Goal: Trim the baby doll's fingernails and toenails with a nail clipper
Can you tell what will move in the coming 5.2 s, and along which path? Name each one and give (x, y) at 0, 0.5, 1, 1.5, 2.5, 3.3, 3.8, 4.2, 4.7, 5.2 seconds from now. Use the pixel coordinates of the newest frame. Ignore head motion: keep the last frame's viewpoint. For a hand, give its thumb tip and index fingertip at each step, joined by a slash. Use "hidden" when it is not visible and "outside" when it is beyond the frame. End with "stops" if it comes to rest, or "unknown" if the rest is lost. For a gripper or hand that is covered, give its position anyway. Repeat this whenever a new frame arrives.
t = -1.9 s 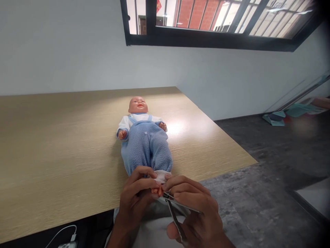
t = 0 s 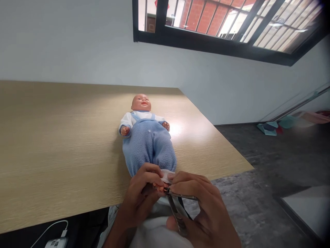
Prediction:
metal nail clipper: (177, 207) (169, 204) (160, 202) (171, 199) (157, 196) (160, 187) (162, 181) (160, 180) (148, 165) (141, 170)
left hand: (160, 190)/(163, 186) (162, 192)/(163, 187) (160, 192)/(165, 186) (161, 191)/(163, 186) (157, 185)/(163, 185) (156, 184)/(164, 185) (156, 185)/(163, 180) (155, 185)/(163, 179) (154, 182)/(160, 187) (154, 183)/(154, 195)
right hand: (163, 227)/(169, 195) (157, 216)/(163, 199) (151, 201)/(155, 203) (158, 220)/(164, 196) (158, 203)/(151, 211) (147, 199)/(141, 209) (154, 191)/(159, 175) (151, 188)/(157, 180) (138, 179)/(156, 177) (137, 187)/(154, 176)

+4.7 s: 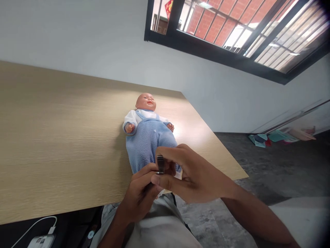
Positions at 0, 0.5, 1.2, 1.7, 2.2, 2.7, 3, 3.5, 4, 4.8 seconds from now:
metal nail clipper: (161, 165) (152, 170) (192, 187) (191, 185) (185, 184) (182, 180) (179, 182) (187, 182) (178, 183) (171, 193)
baby doll in blue overalls: (150, 138) (149, 136) (153, 139) (164, 143) (157, 142) (156, 141) (156, 141) (156, 139) (150, 139) (148, 139)
left hand: (161, 182)/(165, 188) (160, 183)/(159, 195) (159, 193)/(165, 188) unknown
right hand: (151, 178)/(168, 177) (145, 186)/(166, 177) (192, 203)/(187, 177) (187, 198)/(187, 181) (180, 190)/(179, 179) (173, 183)/(177, 176) (168, 186)/(174, 178) (187, 193)/(184, 176) (173, 193)/(176, 179) (175, 196)/(167, 194)

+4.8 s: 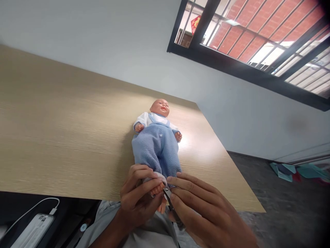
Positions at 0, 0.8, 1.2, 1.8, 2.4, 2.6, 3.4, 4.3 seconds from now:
metal nail clipper: (171, 204) (173, 205) (168, 206) (164, 205) (162, 200) (162, 204) (182, 198) (161, 204)
left hand: (159, 185)/(162, 182) (160, 184)/(160, 181) (160, 184)/(160, 183) (159, 184)/(160, 184) (158, 183)/(160, 183) (161, 184)/(160, 183) (156, 182)/(153, 185) (157, 186)/(153, 185)
right hand: (175, 208)/(166, 204) (175, 214)/(173, 202) (170, 205)/(165, 208) (166, 202)/(165, 221) (164, 201)/(165, 220) (166, 209)/(168, 234) (192, 221)/(182, 191) (168, 215)/(158, 212)

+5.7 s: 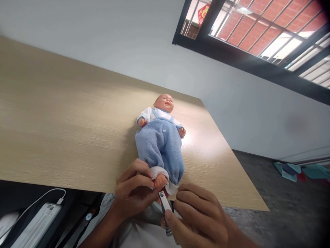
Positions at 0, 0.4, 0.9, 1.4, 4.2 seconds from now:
metal nail clipper: (166, 206) (162, 200) (159, 199) (160, 204) hidden
baby doll in blue overalls: (160, 140) (160, 140) (160, 140) (160, 141) (156, 146)
left hand: (161, 180)/(154, 187) (161, 183)/(154, 187) (161, 181)/(155, 186) (159, 180)/(155, 186) (157, 205)/(153, 190)
right hand: (169, 211)/(165, 217) (167, 205)/(164, 216) (163, 206)/(160, 217) (163, 210)/(158, 217) (171, 152)/(173, 146)

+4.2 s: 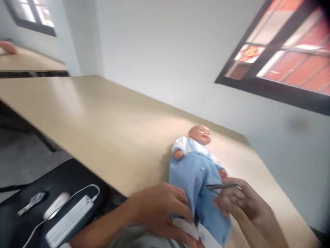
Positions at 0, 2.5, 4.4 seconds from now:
baby doll in blue overalls: (197, 180) (207, 144) (200, 148)
left hand: outside/(191, 231) (197, 145)/(199, 140) (198, 144)/(200, 143)
right hand: (217, 193)/(218, 186) (208, 149)/(215, 141) (203, 151)/(215, 141)

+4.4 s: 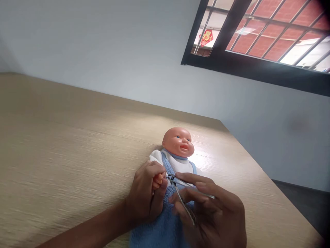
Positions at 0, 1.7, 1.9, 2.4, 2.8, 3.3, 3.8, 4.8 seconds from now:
metal nail clipper: (181, 192) (169, 206) (187, 188) (166, 204) (158, 206) (155, 199) (164, 206) (152, 199)
baby doll in blue overalls: (169, 194) (176, 199) (174, 212) (173, 220) (170, 225) (172, 222) (170, 223) (170, 224)
left hand: (165, 183)/(168, 177) (163, 181)/(166, 175) (158, 181)/(160, 174) (151, 186)/(155, 184) (149, 184)/(155, 180) (151, 186)/(154, 180) (148, 184)/(152, 185) (145, 185)/(152, 188)
right hand: (177, 199)/(194, 187) (173, 209)/(172, 198) (176, 194)/(190, 181) (171, 206)/(163, 206) (169, 205)/(153, 210) (169, 211)/(147, 214) (164, 204)/(163, 201) (168, 221)/(145, 210)

